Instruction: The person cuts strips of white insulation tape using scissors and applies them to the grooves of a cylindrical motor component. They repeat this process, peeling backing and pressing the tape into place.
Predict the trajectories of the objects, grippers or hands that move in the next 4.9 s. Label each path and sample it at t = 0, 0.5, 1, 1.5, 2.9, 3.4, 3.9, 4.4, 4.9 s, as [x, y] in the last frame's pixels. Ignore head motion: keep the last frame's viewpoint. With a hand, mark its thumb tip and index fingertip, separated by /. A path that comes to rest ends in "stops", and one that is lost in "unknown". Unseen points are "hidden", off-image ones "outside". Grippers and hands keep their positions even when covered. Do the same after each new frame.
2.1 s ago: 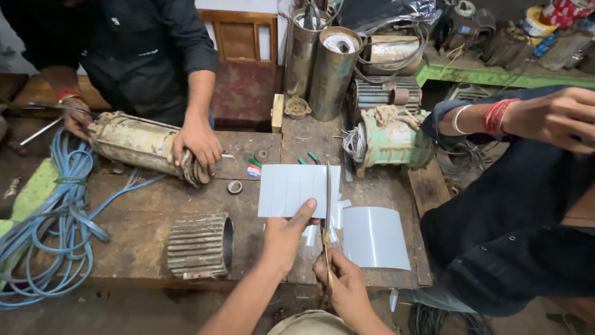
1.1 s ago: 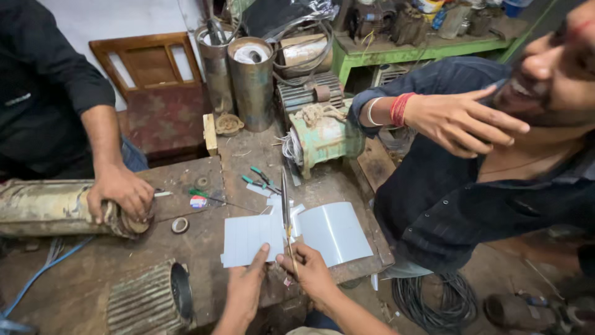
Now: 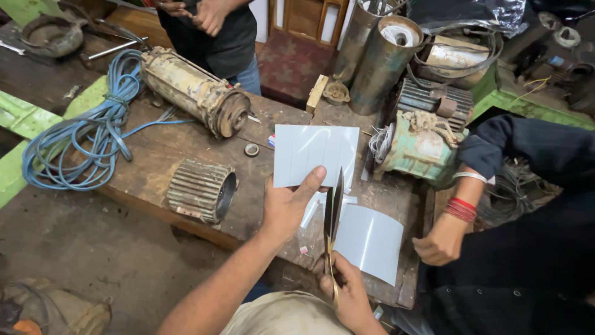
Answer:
gold-handled scissors: [329, 242] [327, 238] [327, 222] [327, 225] [312, 232] [323, 223] [329, 215] [327, 231] [307, 238]
white insulation sheet with ruled lines: [313, 156] [316, 157] [312, 165] [292, 153] [313, 148] [321, 160] [326, 165] [315, 158] [314, 158]
left hand: [320, 170]/[322, 164] [324, 175]/[326, 172] [322, 182]/[324, 178] [287, 161]/[297, 161] [307, 164]/[312, 159] [319, 177]/[323, 177] [317, 177]/[318, 157] [304, 171]/[302, 149] [306, 172]/[298, 142]
right hand: [320, 277]/[319, 275] [313, 267]/[316, 273] [311, 249]/[312, 257] [312, 247]/[309, 254] [293, 256]/[297, 262] [303, 246]/[305, 253] [313, 243]/[313, 247] [317, 256]/[304, 250] [295, 271]/[292, 265]

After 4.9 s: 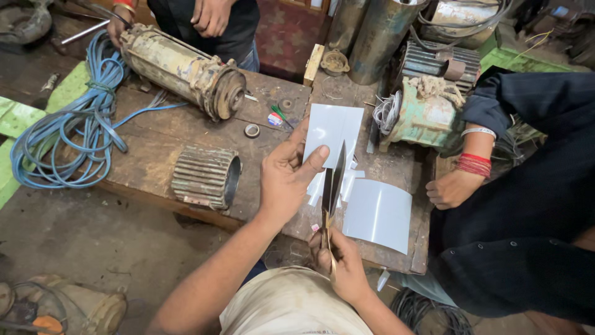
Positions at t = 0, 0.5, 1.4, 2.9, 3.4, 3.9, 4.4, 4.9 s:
gold-handled scissors: [328, 219] [329, 220] [344, 192] [341, 201] [359, 216] [371, 200] stops
white insulation sheet with ruled lines: [333, 135] [335, 137] [346, 145] [351, 146] hidden hidden hidden hidden
white insulation strip: hidden hidden hidden hidden [283, 173] [292, 195] [303, 224] [282, 228]
left hand: [326, 151]/[315, 119] [329, 154]/[317, 120] [332, 159]/[332, 141] [343, 164]/[342, 137] [295, 184]/[291, 177] [330, 180]/[329, 171] [302, 219]/[299, 212] [281, 216]/[284, 212]
right hand: [321, 253]/[314, 246] [317, 248]/[318, 253] [333, 221]/[329, 227] [331, 222]/[331, 229] [352, 231]/[363, 239] [364, 212]/[373, 207] [312, 220]/[313, 214] [295, 223]/[295, 215]

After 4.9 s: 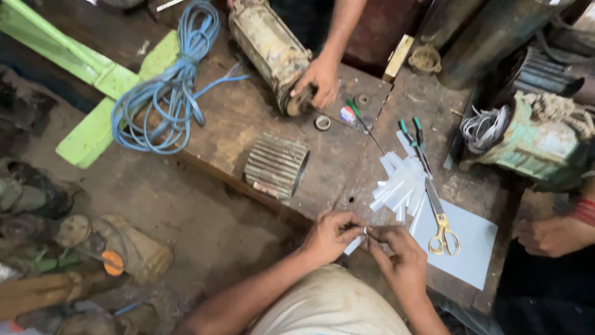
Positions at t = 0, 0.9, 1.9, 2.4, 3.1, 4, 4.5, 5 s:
gold-handled scissors: [441, 221] [441, 221] [441, 221] [441, 221] [441, 221] [447, 222] [458, 236] [421, 203]
white insulation strip: [355, 242] [312, 234] [307, 207] [303, 219] [316, 230] hidden hidden hidden
left hand: [357, 229]/[360, 225] [317, 216]/[316, 209] [296, 205]/[299, 187] [298, 217]/[302, 212] [318, 223]/[321, 215] [353, 196]/[354, 187] unknown
right hand: [372, 241]/[374, 232] [330, 227]/[332, 222] [319, 217]/[325, 207] [305, 231]/[310, 222] [329, 229]/[331, 224] [440, 244]/[441, 229] [481, 265]/[471, 241] [424, 214]/[444, 195]

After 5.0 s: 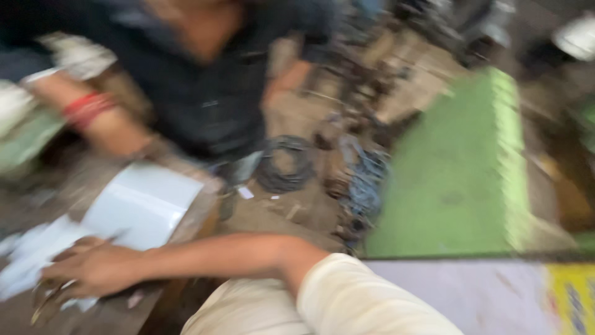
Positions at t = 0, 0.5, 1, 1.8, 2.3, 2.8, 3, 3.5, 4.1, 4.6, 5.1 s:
gold-handled scissors: [70, 265] outside outside outside outside outside outside outside outside outside outside
left hand: [92, 334]/[70, 328] outside outside outside outside outside outside outside outside outside outside
right hand: [47, 309]/[15, 283] outside outside outside outside outside outside outside outside outside outside

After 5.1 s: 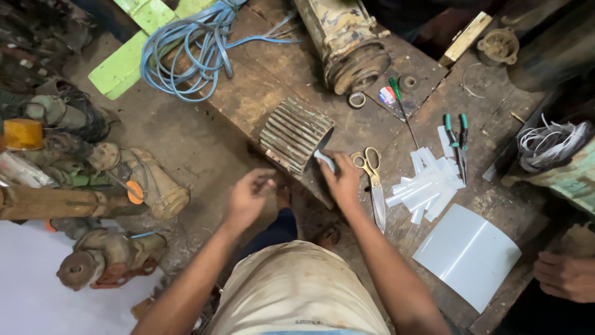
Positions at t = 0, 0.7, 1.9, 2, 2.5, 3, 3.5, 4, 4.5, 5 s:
white insulation strip: [325, 161] [322, 150] [323, 151] [322, 152] [319, 149] hidden hidden hidden hidden hidden
left hand: [272, 185]/[274, 175] [243, 207]/[244, 199] [248, 202]/[249, 192] [247, 201]/[248, 191] [241, 191]/[241, 181] [237, 143]/[241, 137] [260, 115]/[266, 108] [268, 120]/[273, 116] [274, 123]/[280, 115] [245, 108]/[249, 110]
right hand: [320, 162]/[325, 153] [319, 151]/[320, 146] [317, 152]/[323, 143] [318, 154]/[324, 145] [318, 154]/[324, 146] [322, 159]/[322, 151] [315, 151]/[319, 148] [322, 185]/[328, 180] [315, 155]/[323, 154] [372, 201]/[379, 186]

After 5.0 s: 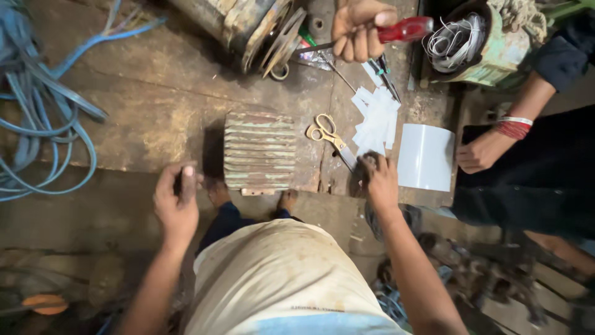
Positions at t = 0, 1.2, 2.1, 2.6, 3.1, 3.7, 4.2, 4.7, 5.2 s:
white insulation strip: hidden [390, 255] [388, 254] [363, 260] [338, 243] [334, 246] [343, 246] [352, 208] [300, 164]
left hand: [192, 168]/[195, 164] [393, 251]/[386, 242] [396, 247]/[392, 238] [371, 256]/[366, 246] [336, 256]/[337, 237] [327, 243]/[331, 236] [344, 239]/[339, 230] [346, 206]/[344, 198] [313, 184]/[316, 165]
right hand: [363, 172]/[362, 156] [402, 246]/[400, 238] [392, 235]/[389, 229] [372, 246]/[372, 242] [350, 236]/[353, 225] [345, 256]/[349, 247] [356, 232]/[355, 224] [354, 208]/[354, 203] [335, 154]/[343, 142]

